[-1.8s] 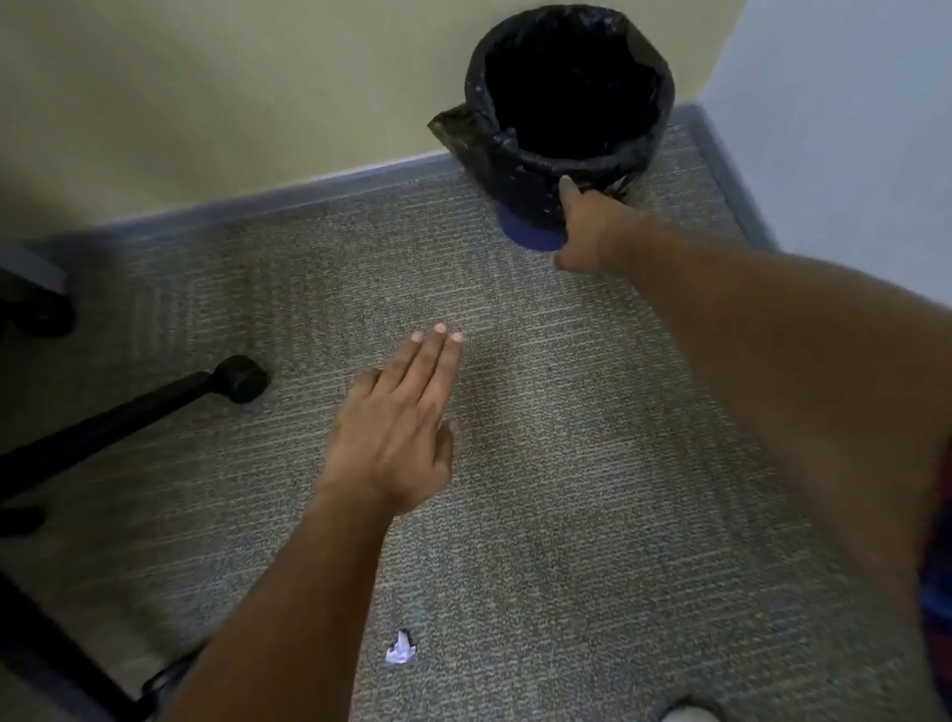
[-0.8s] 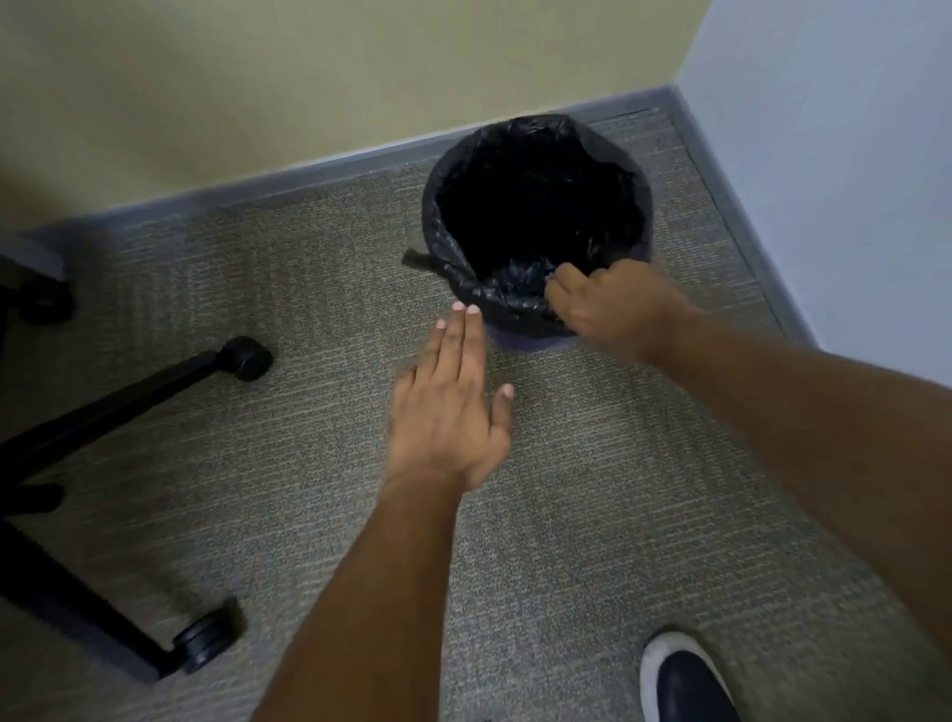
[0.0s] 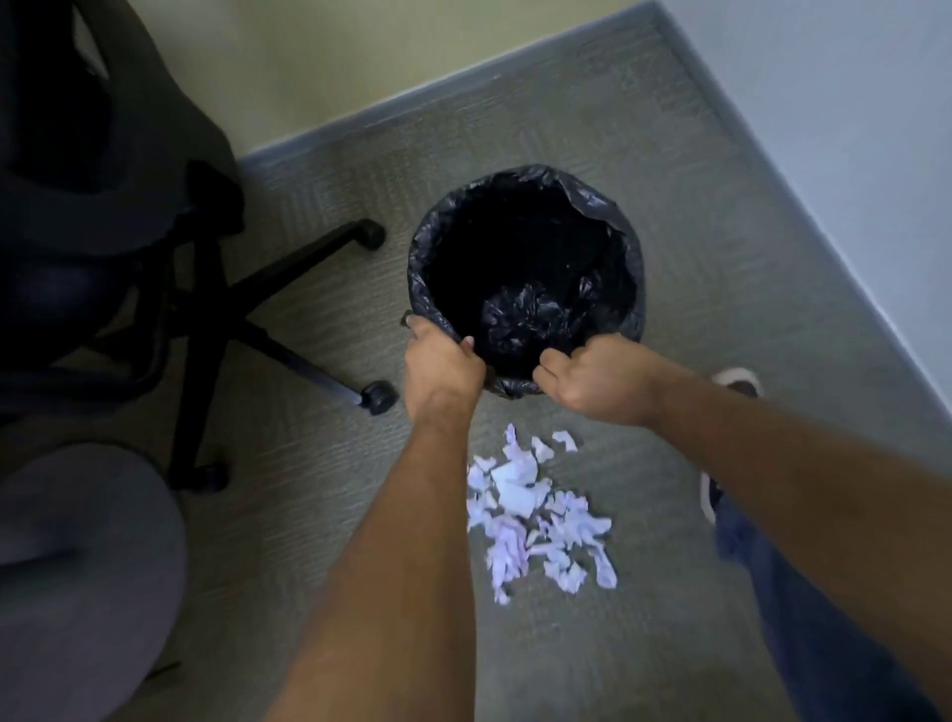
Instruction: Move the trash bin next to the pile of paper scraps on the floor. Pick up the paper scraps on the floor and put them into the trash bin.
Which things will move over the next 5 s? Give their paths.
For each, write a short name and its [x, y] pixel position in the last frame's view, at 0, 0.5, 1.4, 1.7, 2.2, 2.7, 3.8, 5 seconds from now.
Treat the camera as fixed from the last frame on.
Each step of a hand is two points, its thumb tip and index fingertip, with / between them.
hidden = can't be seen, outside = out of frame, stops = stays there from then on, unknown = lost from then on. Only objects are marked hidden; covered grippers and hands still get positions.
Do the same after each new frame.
trash bin with black liner: [527, 275] [421, 505] [302, 557] [282, 580] [279, 599] [296, 577] stops
bunch of small white paper scraps: hidden hidden [402, 616] [402, 616] [402, 616] [434, 569] [430, 566] [316, 604]
left hand: [463, 335]/[416, 321] [346, 565]/[328, 572] [262, 620]/[247, 623] [251, 647]/[233, 644] [356, 608]/[334, 574] [376, 605]/[370, 562] stops
right hand: [590, 367]/[577, 375] [525, 571]/[501, 582] [380, 577]/[405, 514] [349, 602]/[378, 571] [364, 601]/[373, 581] [461, 573]/[450, 546] [448, 573]/[451, 559] [428, 554]/[426, 530]

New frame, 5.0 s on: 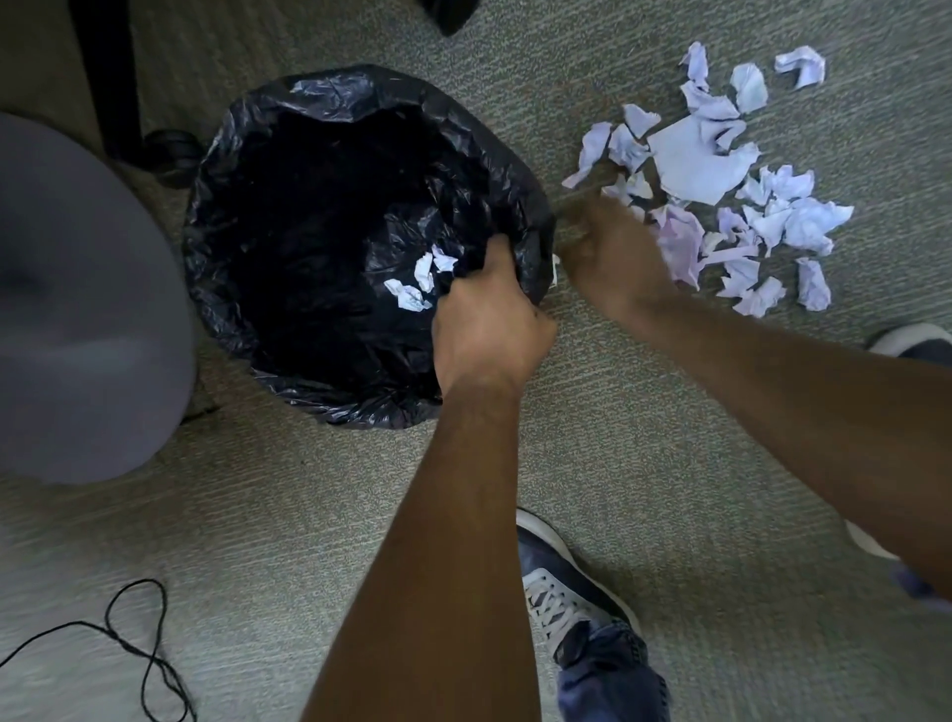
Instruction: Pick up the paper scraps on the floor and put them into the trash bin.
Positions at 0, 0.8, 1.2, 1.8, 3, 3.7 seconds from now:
trash bin with black liner: [367, 246] [371, 240] [365, 247] [386, 242] [522, 246] [530, 244]
bunch of small white paper scraps: [421, 278] [413, 282] [430, 272] [467, 258] [581, 272] [577, 272]
small crumpled paper scrap: hidden [630, 324] [628, 248] [477, 257] [591, 268] [587, 271]
left hand: [521, 308]/[503, 243] [522, 308]/[501, 240] [525, 299]/[510, 233] [565, 296]/[533, 281] [670, 351]/[662, 291] [675, 352]/[664, 292]
right hand: [574, 241]/[565, 206] [549, 350]/[543, 337] [607, 242]/[610, 232] [554, 244]/[584, 131] [678, 357]/[632, 324] [694, 336]/[673, 295]

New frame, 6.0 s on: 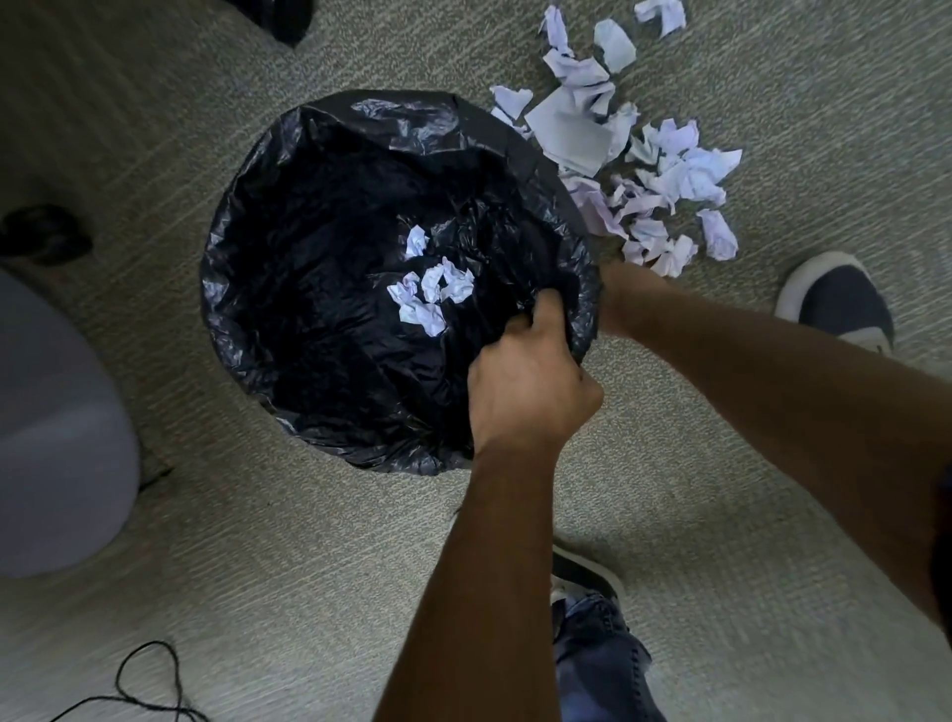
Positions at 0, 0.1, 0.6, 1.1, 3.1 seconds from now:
trash bin with black liner: [399, 280] [397, 281] [383, 292] [378, 285] hidden
crumpled white paper scrap: hidden [605, 255] [573, 200] [398, 292] hidden
left hand: [566, 365]/[551, 297] [562, 361]/[546, 296] [569, 357]/[551, 309] [556, 360]/[531, 289] unknown
right hand: [582, 298]/[576, 284] [589, 288]/[581, 277] [568, 205]/[574, 180] [609, 139]/[614, 112] [681, 196]/[663, 182]

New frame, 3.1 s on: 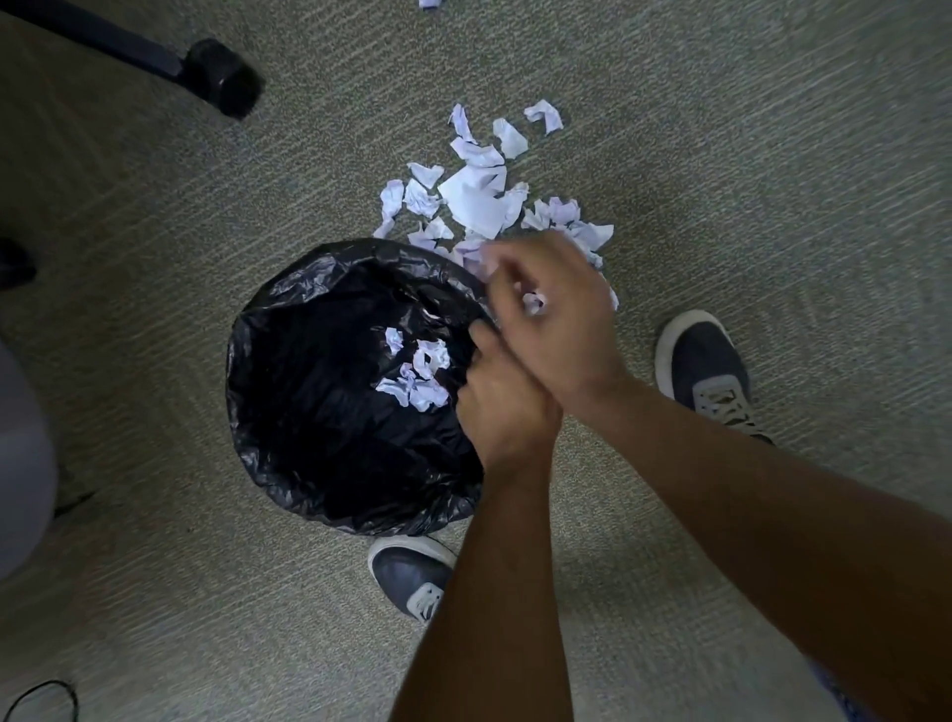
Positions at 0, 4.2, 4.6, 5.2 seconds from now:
trash bin with black liner: hidden [383, 404] [376, 404] [363, 402]
oblong crumpled paper scrap: [611, 298] [574, 321] [545, 263] hidden
right hand: [504, 265]/[492, 254] [572, 315]/[585, 326] [557, 234]/[545, 238] [554, 267]/[562, 249]

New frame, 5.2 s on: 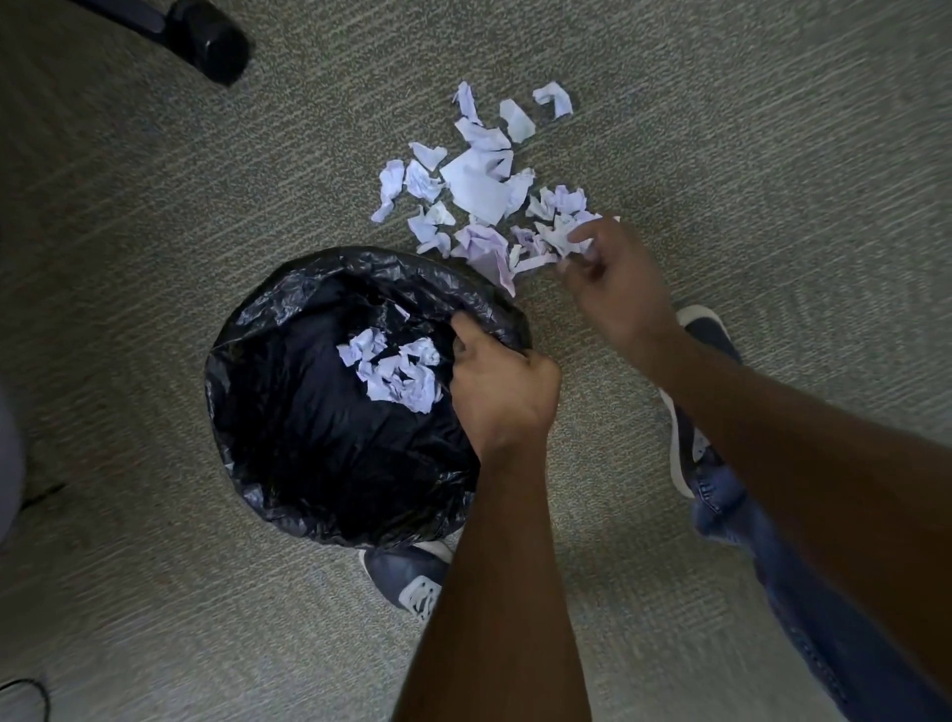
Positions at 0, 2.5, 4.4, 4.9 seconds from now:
clump of crumpled white paper: [573, 231] [405, 381] stops
thin white paper scrap: hidden [535, 298] hidden [539, 257]
left hand: [515, 356]/[466, 320] [525, 353]/[474, 315] [526, 355]/[476, 311] [535, 351]/[483, 315]
right hand: [565, 259]/[573, 240] [542, 232]/[547, 214] [517, 282]/[507, 261] [523, 259]/[540, 258]

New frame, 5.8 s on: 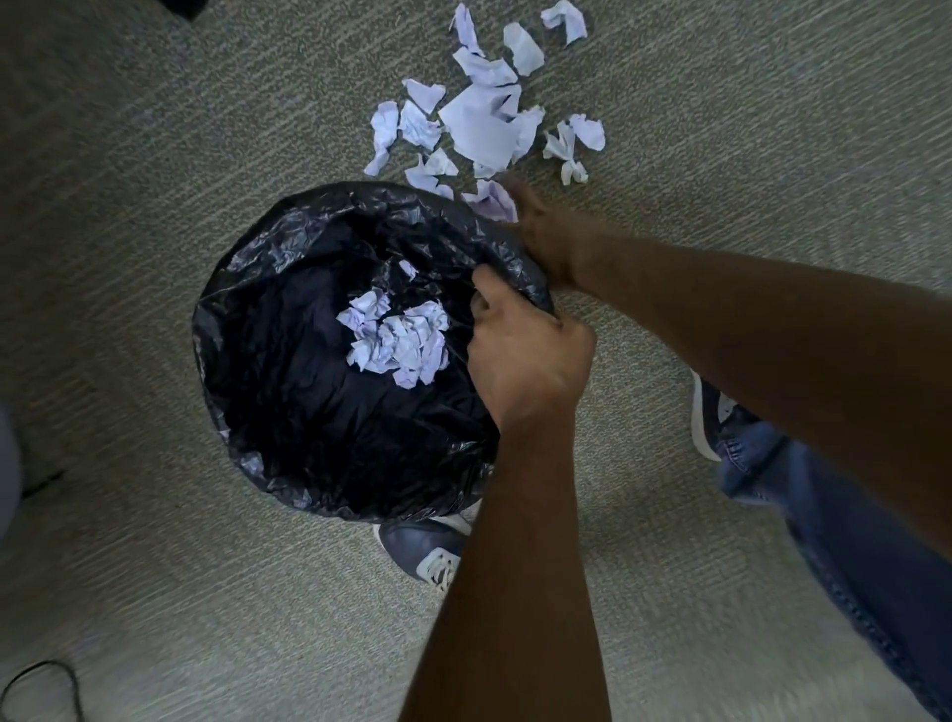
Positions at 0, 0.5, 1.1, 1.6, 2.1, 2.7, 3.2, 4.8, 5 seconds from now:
trash bin with black liner: [370, 351] [373, 350] [375, 349] [380, 352] [367, 348] [365, 345] [364, 340] hidden [327, 365]
clump of crumpled white paper: [405, 345] [400, 339] [404, 337] [404, 336] [420, 334] [414, 340] [415, 337] hidden [393, 339]
large pinkish crumpled paper: [492, 201] [517, 215] [496, 193] [535, 97] [379, 364] [379, 372] [380, 367] hidden [355, 378]
right hand: [522, 255]/[471, 208] [539, 253]/[532, 232] [538, 256]/[486, 216] [539, 182]/[538, 132] [484, 212]/[497, 220] [560, 300]/[555, 252] [574, 262]/[577, 260] [393, 278]/[390, 272] [507, 167]/[504, 163]

